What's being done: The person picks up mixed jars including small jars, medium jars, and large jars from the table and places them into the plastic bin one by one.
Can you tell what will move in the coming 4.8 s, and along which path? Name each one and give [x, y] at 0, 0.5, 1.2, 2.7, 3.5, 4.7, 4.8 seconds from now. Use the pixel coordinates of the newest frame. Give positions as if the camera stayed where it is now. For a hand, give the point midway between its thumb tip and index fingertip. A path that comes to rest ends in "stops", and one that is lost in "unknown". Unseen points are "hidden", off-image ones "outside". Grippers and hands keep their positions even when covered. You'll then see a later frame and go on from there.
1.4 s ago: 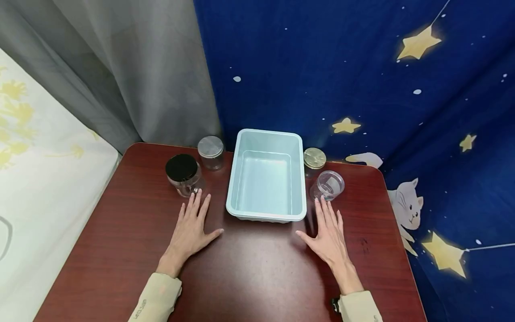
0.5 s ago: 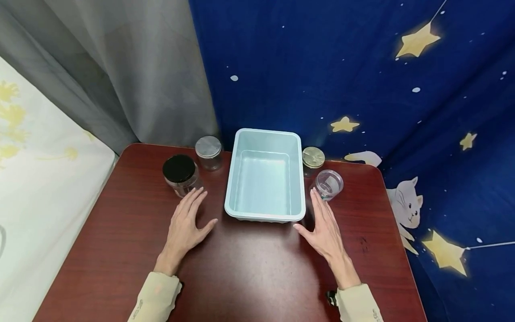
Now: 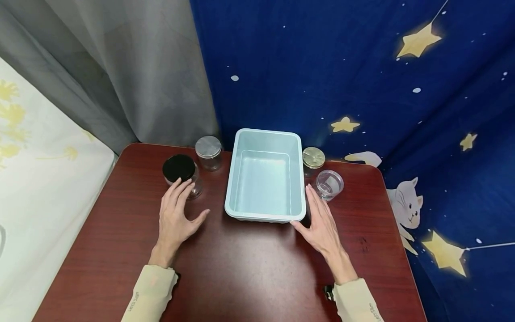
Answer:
left hand: [196, 197] [193, 190] [185, 180] [184, 174] stops

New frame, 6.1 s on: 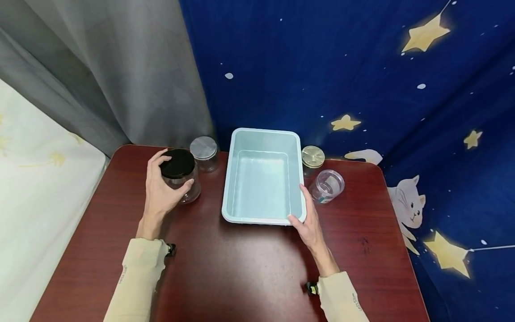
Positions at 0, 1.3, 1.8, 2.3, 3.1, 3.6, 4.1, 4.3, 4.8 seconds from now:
large clear jar with black lid: [181, 175] [187, 168] [193, 161] [199, 153] [211, 148] [220, 144] [228, 141] [231, 138] [237, 137]
left hand: [175, 168] [183, 157] [190, 149] [199, 142] [213, 138] [223, 132] [233, 131] [236, 128] [241, 126]

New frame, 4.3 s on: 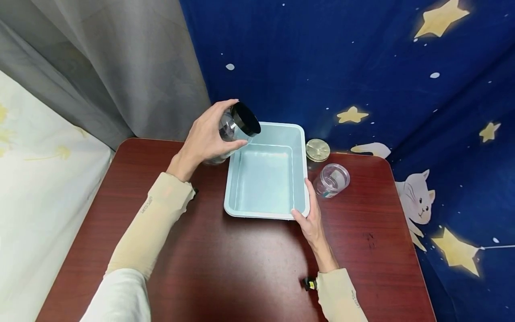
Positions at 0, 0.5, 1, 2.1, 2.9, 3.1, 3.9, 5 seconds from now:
large clear jar with black lid: [233, 132] [238, 131] [248, 131] [261, 132] [266, 139] [266, 141] [270, 146] [274, 151]
left hand: [237, 121] [242, 119] [256, 120] [274, 125] [282, 133] [283, 135] [286, 141] [286, 150]

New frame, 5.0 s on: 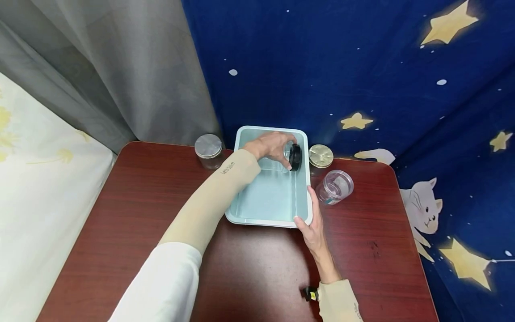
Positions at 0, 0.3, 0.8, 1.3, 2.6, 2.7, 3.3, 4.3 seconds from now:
left hand: [289, 155] [289, 157] [286, 160] [285, 162] [285, 156] [285, 155] [283, 147] [285, 133]

